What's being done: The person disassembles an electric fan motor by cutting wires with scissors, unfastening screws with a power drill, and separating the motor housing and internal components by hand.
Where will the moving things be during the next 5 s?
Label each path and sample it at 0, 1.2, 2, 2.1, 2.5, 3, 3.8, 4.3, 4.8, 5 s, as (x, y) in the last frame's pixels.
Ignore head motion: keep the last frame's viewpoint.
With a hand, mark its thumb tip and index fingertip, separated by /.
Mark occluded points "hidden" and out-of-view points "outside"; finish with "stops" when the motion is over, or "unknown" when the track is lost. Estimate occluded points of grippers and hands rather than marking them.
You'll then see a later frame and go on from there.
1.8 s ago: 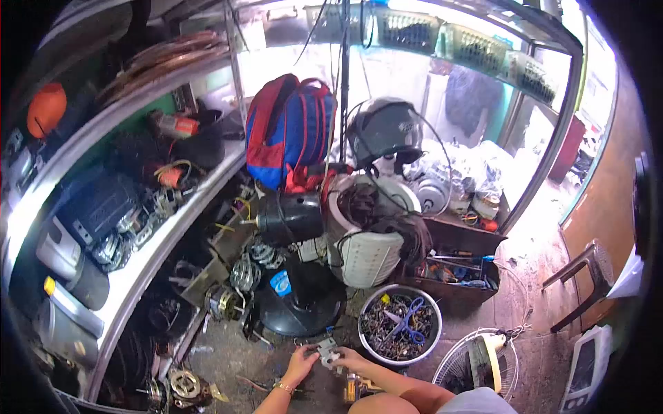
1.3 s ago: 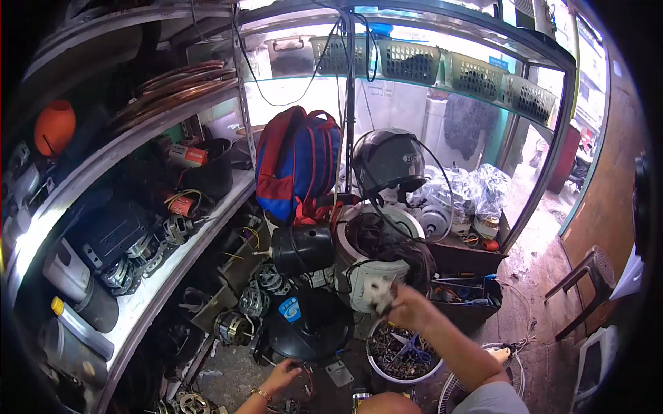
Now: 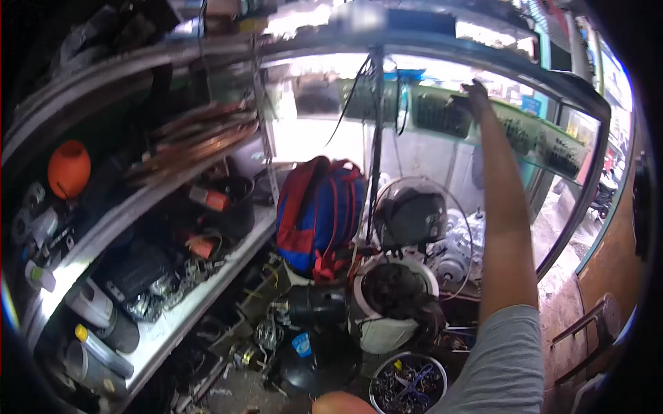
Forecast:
blue-handled scissors: (411, 385) (411, 385) (411, 385) (411, 385) (411, 385) (412, 384) (389, 387) outside outside outside
left hand: outside/(257, 408) outside outside outside outside outside outside stops
right hand: (458, 82)/(461, 83) outside outside outside outside (418, 395)/(415, 384) (396, 384)/(393, 383) outside outside outside

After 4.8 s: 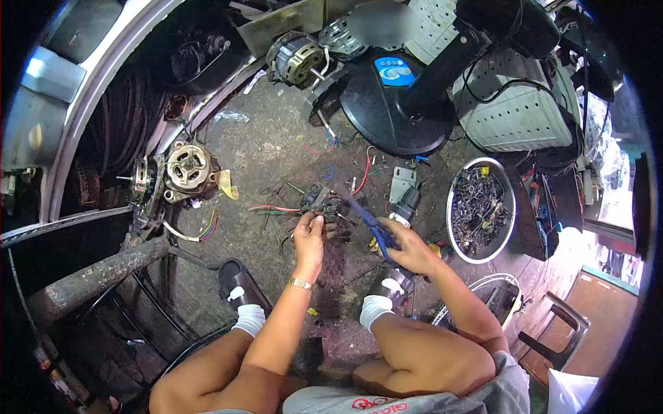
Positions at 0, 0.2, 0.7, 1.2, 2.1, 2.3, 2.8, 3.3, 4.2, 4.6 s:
dark fan motor with wires: (323, 204) (322, 202) (326, 206) (326, 204) (325, 203) (322, 206) (322, 210) (322, 207) (341, 172) (343, 172)
blue-handled scissors: (374, 228) (354, 225) (342, 223) (343, 222) (411, 207) (491, 207) (490, 217) stops
left hand: (320, 216)/(321, 213) (318, 217)/(321, 214) (316, 216)/(321, 217) (318, 215)/(322, 214) (317, 210)/(317, 214) (312, 220)/(309, 216) (309, 229)/(306, 225) (284, 219)/(280, 212) (318, 228)/(308, 232) (315, 225)/(307, 225)
right hand: (379, 254)/(379, 221) (367, 252)/(373, 221) (368, 241)/(357, 217) (369, 240)/(357, 217) (399, 226)/(420, 198) (477, 220)/(497, 205) (366, 232)/(360, 206) (334, 224)/(325, 204) (357, 193)/(350, 177) (351, 194)/(347, 187)

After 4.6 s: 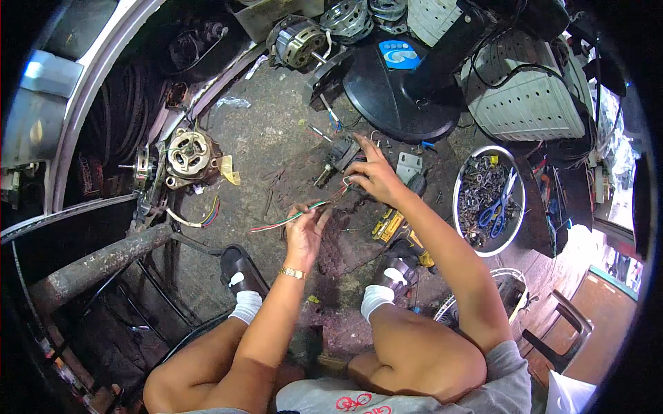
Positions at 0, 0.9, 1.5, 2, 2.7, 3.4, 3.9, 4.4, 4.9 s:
left hand: (314, 211)/(306, 211) (342, 168)/(336, 171) (338, 193)/(344, 188) (345, 206)/(354, 199) (342, 195)/(341, 189) (332, 185)/(334, 185) (336, 190)/(336, 187) (340, 189)/(343, 184) (332, 193)/(332, 183)
right hand: (353, 179)/(349, 173) (357, 175)/(349, 165) (356, 176)/(354, 162) (352, 182)/(351, 190) (351, 181)/(349, 185) (353, 179)/(351, 182) (352, 184)/(351, 186) (358, 187)/(355, 187) (362, 188)/(357, 189)

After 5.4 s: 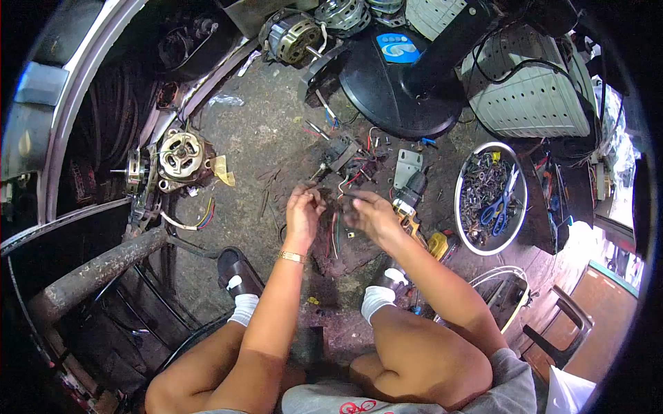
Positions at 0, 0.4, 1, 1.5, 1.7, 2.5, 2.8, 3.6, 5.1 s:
dark fan motor with wires: (344, 156) (342, 158) (353, 163) (354, 158) (353, 159) (355, 179) (336, 185) (324, 182) (322, 181)
yellow and black cordless drill: (406, 215) (406, 215) (440, 224) (417, 222) (412, 221) (429, 241) (448, 228) (413, 219) (395, 215)
left hand: (312, 189)/(314, 183) (339, 181)/(319, 148) (366, 182)/(337, 147) (367, 173)/(342, 142) (363, 172)/(342, 144) (336, 191)/(360, 163) (309, 176)/(351, 181) (334, 196)/(293, 181) (331, 192)/(313, 163)
right hand: (358, 201)/(353, 197) (415, 247)/(420, 212) (422, 245)/(430, 224) (406, 231)/(427, 203) (404, 232)/(424, 202) (418, 260)/(438, 224) (434, 248)/(456, 214) (400, 224)/(396, 216) (384, 214)/(374, 213)

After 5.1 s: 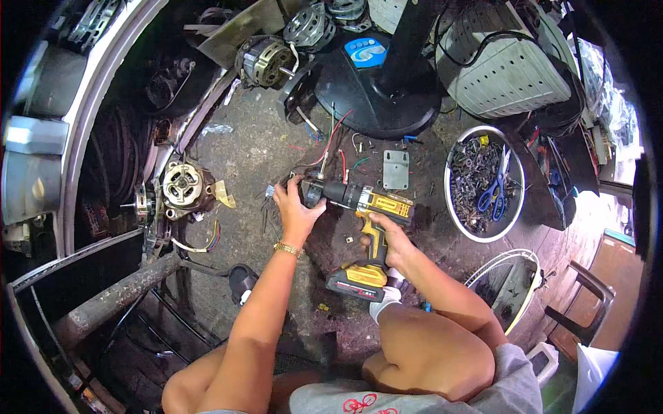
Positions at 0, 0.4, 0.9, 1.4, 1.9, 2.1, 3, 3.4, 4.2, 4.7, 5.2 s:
dark fan motor with wires: (309, 193) (311, 195) (310, 192) (314, 193) (307, 191) (306, 189) (308, 198) (310, 201) (313, 197) (316, 198) (315, 205)
yellow and black cordless drill: (380, 215) (384, 214) (398, 219) (414, 215) (423, 215) (429, 213) (383, 222) (383, 215) (392, 216) (428, 230) (448, 236)
left hand: (321, 202)/(299, 177) (300, 185)/(299, 176) (283, 172)/(281, 171) (305, 186)/(301, 176) (338, 185)/(342, 181) (342, 174)/(351, 164) (308, 207)/(294, 182) (297, 190)/(298, 183) (291, 184)/(286, 181) (314, 191)/(311, 184) (333, 187)/(336, 177)
right hand: (371, 215)/(363, 216) (376, 216)/(365, 215) (392, 223)/(381, 221) (410, 219)/(399, 217) (418, 218)/(407, 213) (423, 218)/(412, 212) (372, 226)/(364, 223) (374, 220)/(366, 219) (384, 223)/(376, 221) (422, 235)/(413, 230) (445, 240)/(432, 231)

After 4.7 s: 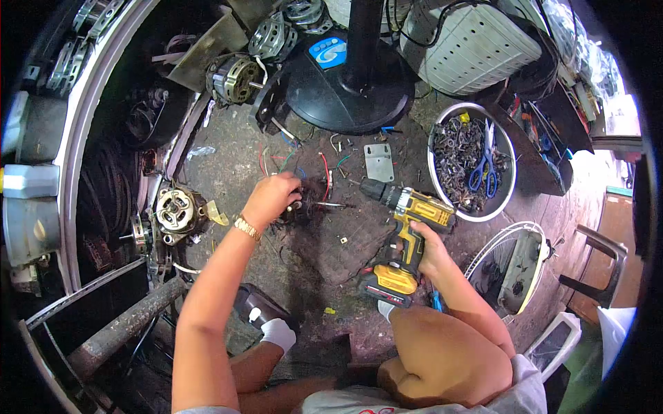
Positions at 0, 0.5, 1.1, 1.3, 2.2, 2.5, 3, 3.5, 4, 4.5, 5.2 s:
dark fan motor with wires: (299, 204) (301, 210) (297, 199) (300, 189) (301, 198) (301, 199) (299, 202) (305, 206) (301, 204) stops
yellow and black cordless drill: (417, 217) (438, 220) (408, 208) (394, 215) (376, 218) (377, 215) (374, 216) (377, 218) (377, 216) (414, 211) (428, 207)
left hand: (298, 197)/(294, 191) (316, 190)/(317, 180) (307, 201)/(283, 177) (309, 200)/(281, 171) (315, 203)/(291, 184) (314, 204)/(290, 186) (313, 204)/(290, 185) (290, 190)/(288, 186) (287, 191)/(281, 182) (305, 198)/(297, 193) (326, 195)/(309, 172)
right hand: (412, 223)/(403, 221) (435, 225)/(422, 218) (401, 212)/(388, 209) (389, 219)/(376, 218) (367, 224)/(360, 221) (368, 222)/(359, 220) (363, 221)/(357, 220) (365, 223)/(358, 222) (368, 225)/(362, 222) (407, 218)/(397, 214) (421, 210)/(410, 203)

